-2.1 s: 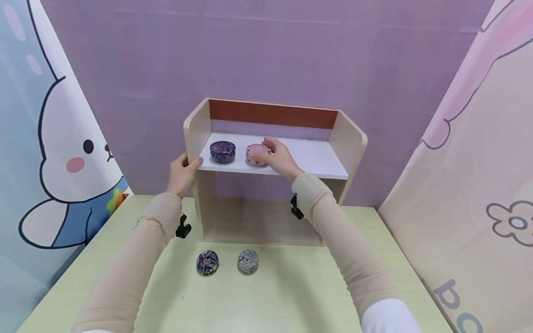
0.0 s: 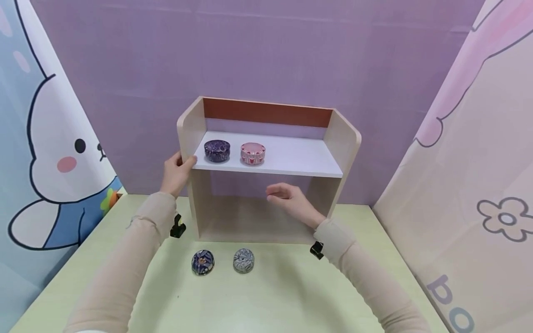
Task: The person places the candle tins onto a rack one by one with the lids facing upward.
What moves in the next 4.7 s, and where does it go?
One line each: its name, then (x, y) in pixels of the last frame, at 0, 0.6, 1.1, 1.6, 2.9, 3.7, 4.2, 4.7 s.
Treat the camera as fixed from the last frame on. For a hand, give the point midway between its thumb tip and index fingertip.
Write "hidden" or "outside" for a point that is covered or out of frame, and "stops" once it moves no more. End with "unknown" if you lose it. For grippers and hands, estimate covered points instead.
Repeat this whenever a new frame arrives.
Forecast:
right hand: (265, 195) (263, 209) (260, 217) (255, 229) (245, 258) (238, 262) stops

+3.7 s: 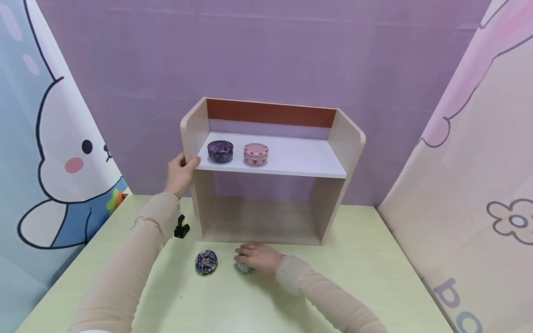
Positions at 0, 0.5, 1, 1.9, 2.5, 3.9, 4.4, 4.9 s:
silver-gray patterned candle tin: (245, 263) (244, 263) (244, 263) (251, 251) (257, 244) (271, 232) (274, 229) (276, 229)
right hand: (242, 263) (240, 264) (242, 264) (249, 253) (254, 244) (266, 235) (268, 230) (269, 229)

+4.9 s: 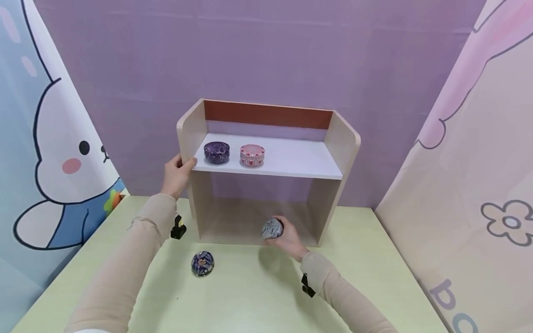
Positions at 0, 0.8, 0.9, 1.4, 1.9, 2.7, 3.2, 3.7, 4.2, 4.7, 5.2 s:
silver-gray patterned candle tin: (272, 229) (275, 225) (276, 224) (274, 222) (277, 216) (290, 195) (296, 179) (299, 168) (299, 157) (297, 151) (295, 151)
right hand: (266, 229) (269, 225) (270, 225) (268, 223) (270, 216) (283, 194) (289, 177) (292, 164) (292, 153) (291, 148) (290, 147)

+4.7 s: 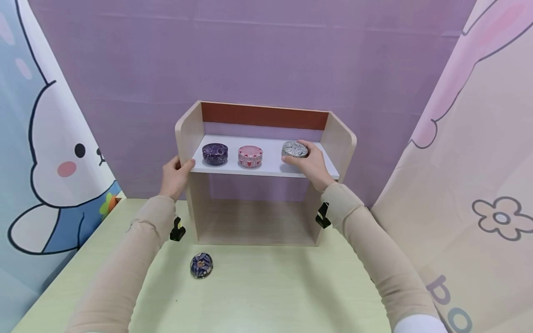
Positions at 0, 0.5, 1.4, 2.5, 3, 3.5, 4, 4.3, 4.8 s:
silver-gray patterned candle tin: (295, 152) (293, 152) (288, 154) (288, 157) stops

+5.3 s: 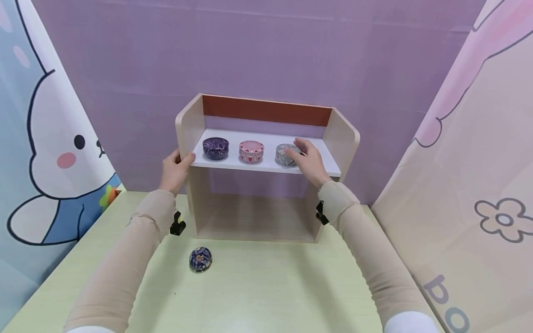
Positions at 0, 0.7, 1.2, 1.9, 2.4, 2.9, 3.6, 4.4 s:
right hand: (289, 143) (301, 152) (277, 190) (254, 221) (238, 234) (224, 244) (206, 252) (194, 264)

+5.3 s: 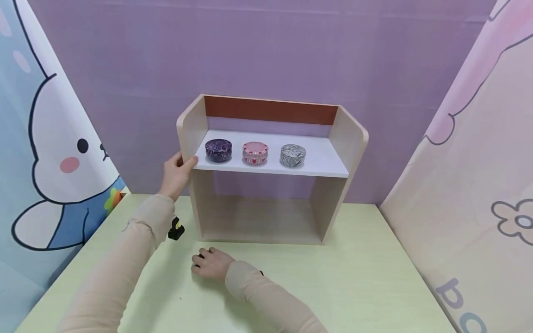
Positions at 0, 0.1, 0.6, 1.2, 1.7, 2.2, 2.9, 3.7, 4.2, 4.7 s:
dark blue floral candle tin: (202, 265) (203, 265) (210, 256) (234, 243) (247, 241) (254, 239) (260, 239) (263, 238) (265, 239) (268, 239)
right hand: (200, 269) (201, 269) (206, 258) (231, 242) (242, 240) (246, 240) (254, 240) (257, 239) stops

